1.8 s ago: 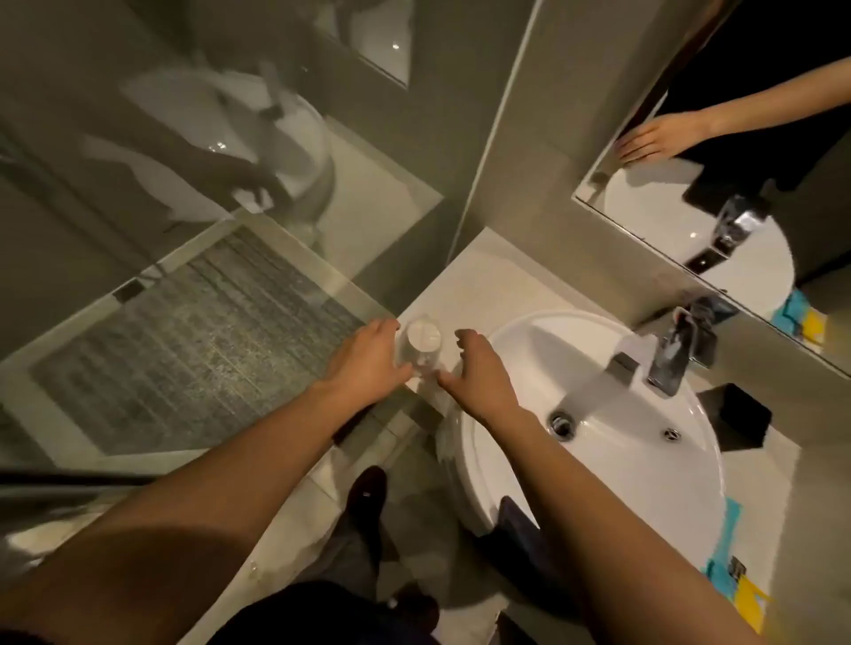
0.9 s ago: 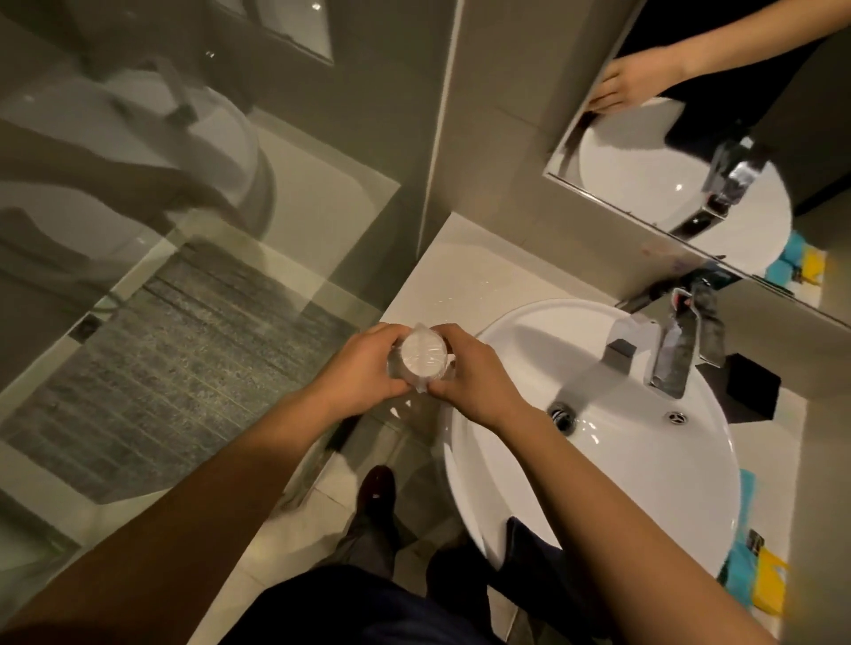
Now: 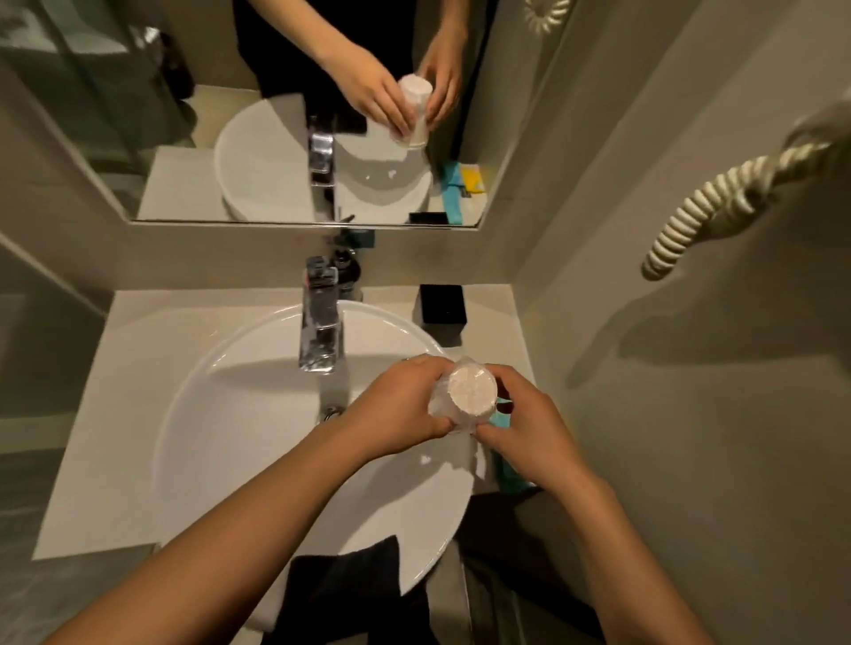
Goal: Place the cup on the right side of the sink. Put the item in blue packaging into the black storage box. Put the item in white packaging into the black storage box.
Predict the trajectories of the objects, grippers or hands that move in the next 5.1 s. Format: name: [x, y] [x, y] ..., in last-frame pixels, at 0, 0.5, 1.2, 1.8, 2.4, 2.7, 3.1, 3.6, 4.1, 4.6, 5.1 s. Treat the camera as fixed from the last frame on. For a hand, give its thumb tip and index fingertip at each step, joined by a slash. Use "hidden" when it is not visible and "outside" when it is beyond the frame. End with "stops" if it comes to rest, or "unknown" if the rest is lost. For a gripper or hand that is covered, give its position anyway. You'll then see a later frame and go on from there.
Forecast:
plastic-wrapped white cup: [469, 392] [516, 295] [509, 284] [501, 290] stops
long blue packet: [501, 423] [501, 423] [501, 423] [501, 423] [493, 408] [499, 360] [482, 236] [435, 276] stops
long white packet: [514, 411] [514, 411] [514, 411] [514, 411] [514, 411] [514, 411] [514, 411] [514, 411] [514, 411] [514, 411] [513, 392]
left hand: [458, 424]/[460, 372] [510, 323]/[501, 294] [492, 296]/[492, 272] [460, 313]/[448, 288] [401, 340]/[367, 313] stops
right hand: [467, 427]/[471, 373] [513, 315]/[520, 292] [506, 305]/[511, 296] [506, 375]/[511, 367] [486, 387]/[493, 388] [502, 340]/[506, 343] [488, 223]/[491, 222] [434, 267]/[439, 268] [444, 269]/[452, 260] [519, 383]/[525, 379] [513, 376]/[516, 382]

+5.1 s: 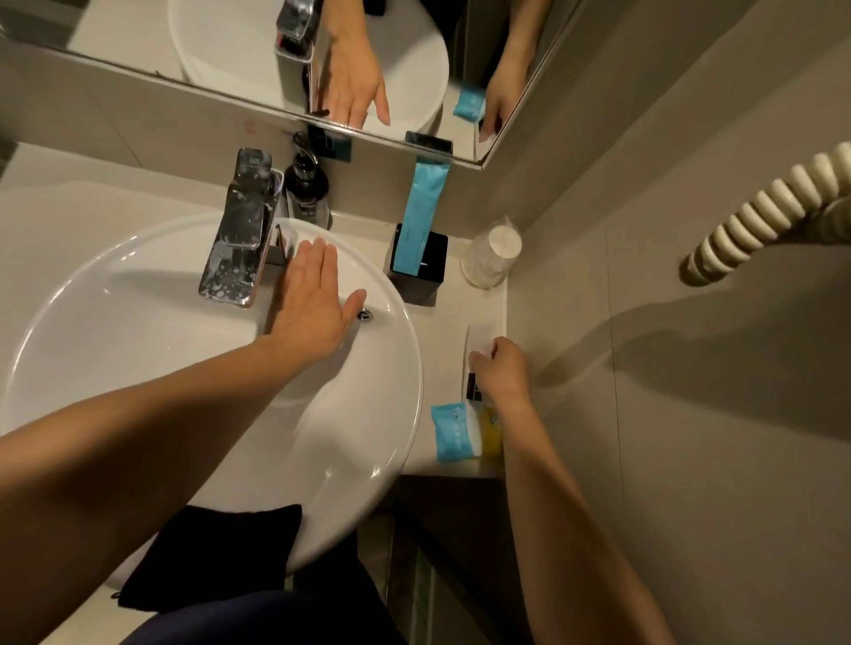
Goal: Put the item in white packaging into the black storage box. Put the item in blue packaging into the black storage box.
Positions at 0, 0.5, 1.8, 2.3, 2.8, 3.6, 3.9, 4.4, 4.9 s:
long white packet: [476, 372] [493, 190] [447, 209] stops
small blue packet: [455, 432] [455, 432] [455, 432] [438, 433] [437, 448] [457, 344] [426, 229] hidden hidden
right hand: [481, 355]/[483, 363] [506, 171]/[503, 172] [442, 393]/[452, 382] [431, 409]/[440, 393] [456, 413]/[449, 405] [485, 324]/[476, 329] [459, 219]/[449, 220] [422, 261]/[420, 258] [471, 299]/[466, 296]

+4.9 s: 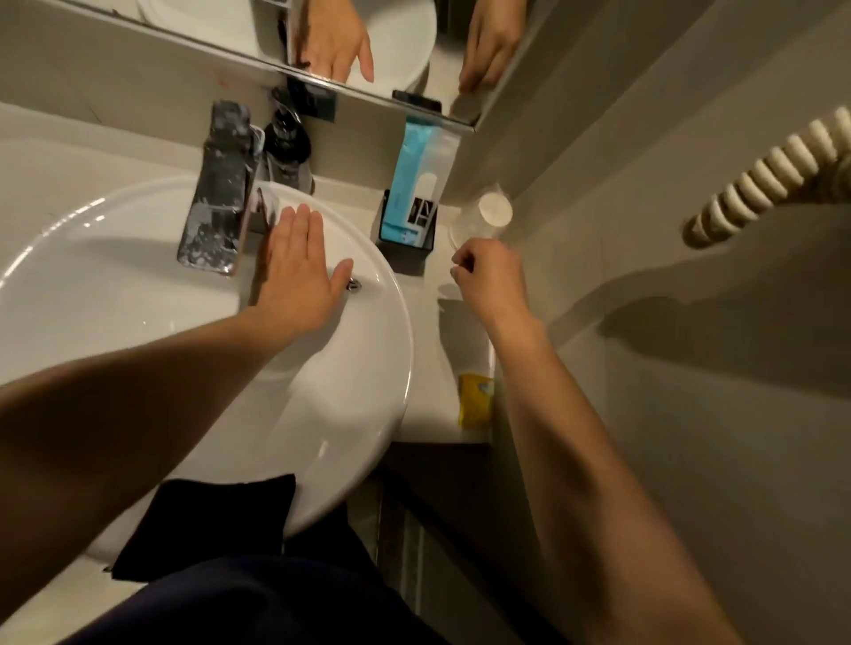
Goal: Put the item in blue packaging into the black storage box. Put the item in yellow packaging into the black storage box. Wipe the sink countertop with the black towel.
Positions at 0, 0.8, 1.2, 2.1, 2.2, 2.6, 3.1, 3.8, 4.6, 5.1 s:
small yellow packet: [476, 400] [464, 405] [462, 285] [395, 225] [394, 225] hidden hidden [400, 237] stops
black towel: [210, 524] [210, 524] [210, 524] [210, 524] [210, 524] [210, 524] [210, 524] [185, 538] outside outside
left hand: [347, 258]/[309, 212] [346, 258]/[309, 213] [345, 258]/[307, 212] [346, 258]/[310, 211] [345, 259]/[309, 212] [328, 281]/[311, 240] [189, 482]/[183, 454] [156, 495]/[133, 496] outside outside
right hand: [462, 267]/[457, 265] [476, 379]/[476, 371] [489, 265]/[478, 276] [421, 173]/[408, 212] [432, 168]/[410, 205] [417, 197]/[389, 242] [246, 443]/[275, 449] [219, 472]/[256, 478] outside [16, 70]/[85, 134]

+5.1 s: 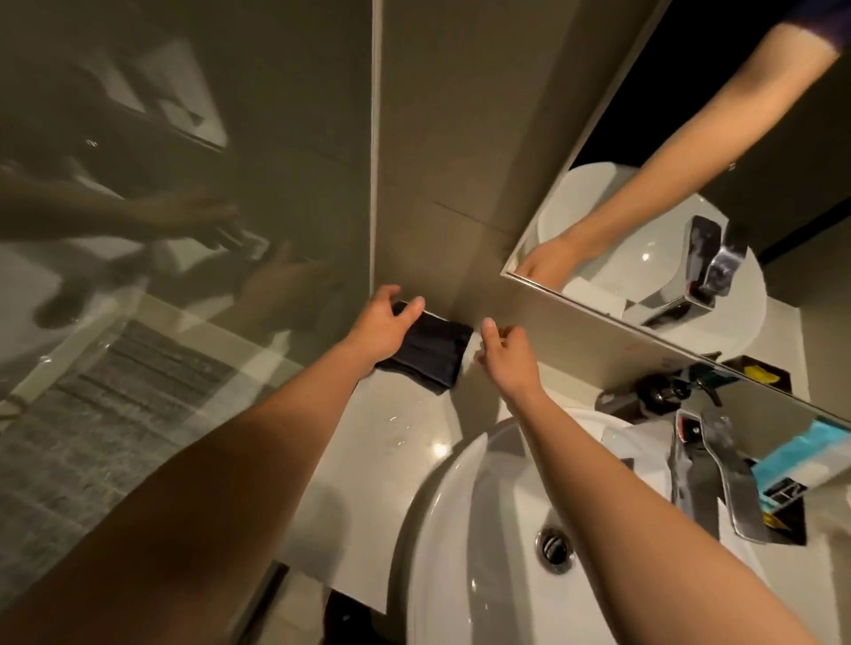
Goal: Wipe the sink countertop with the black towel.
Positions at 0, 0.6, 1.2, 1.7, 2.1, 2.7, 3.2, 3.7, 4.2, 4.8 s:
black towel: [428, 347] [425, 341] [418, 350] [369, 426] [317, 524] [309, 571] [423, 358] [451, 346] [410, 404] [330, 563]
left hand: [421, 299]/[402, 291] [452, 379]/[453, 344] [432, 368]/[439, 353] [381, 447]/[386, 433] [334, 546]/[337, 527] [302, 533]/[299, 552] [447, 352]/[430, 344] [472, 371]/[474, 354] [436, 431]/[438, 413] [363, 593]/[358, 555]
right hand: [484, 316]/[487, 351] [506, 412]/[556, 393] [509, 414]/[562, 396] [508, 421]/[559, 398] [507, 425]/[558, 400] stops

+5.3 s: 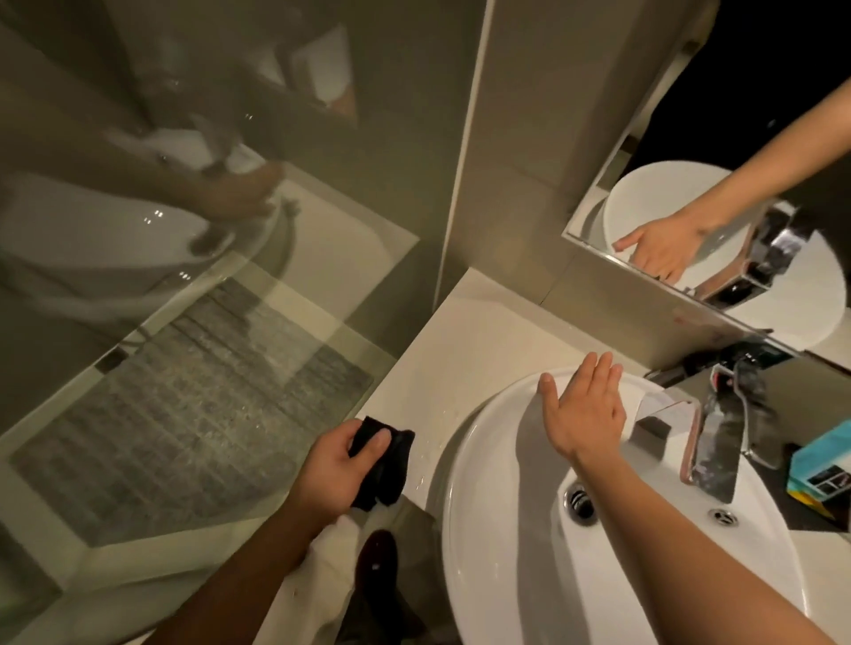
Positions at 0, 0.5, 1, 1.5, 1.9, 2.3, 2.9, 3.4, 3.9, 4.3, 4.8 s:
black towel: [382, 463] [582, 272] [550, 343] [502, 363] [461, 393] [428, 442] [407, 552] outside outside outside outside
left hand: [386, 435]/[387, 443] [579, 281]/[577, 277] [564, 351]/[569, 347] [513, 370]/[517, 361] [477, 402]/[476, 388] [447, 452]/[447, 431] [392, 516]/[405, 507] outside/[554, 632] outside outside outside
right hand: [550, 374]/[596, 358] [556, 370]/[601, 350] [554, 372]/[597, 353] [553, 374]/[598, 356] [552, 374]/[598, 357] [547, 382]/[595, 363] [451, 553]/[460, 499] outside outside outside outside

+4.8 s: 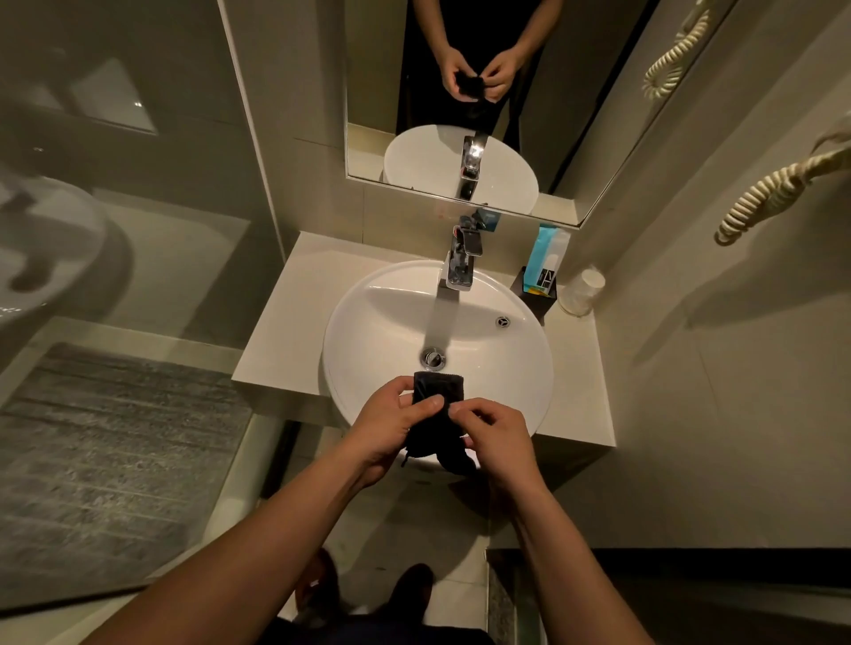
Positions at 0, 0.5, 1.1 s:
black towel: [437, 420] [436, 449] [429, 457]
left hand: [440, 400]/[436, 389] [397, 419]/[406, 413] [386, 427]/[387, 401]
right hand: [456, 408]/[444, 413] [495, 426]/[483, 442] [478, 446]/[478, 441]

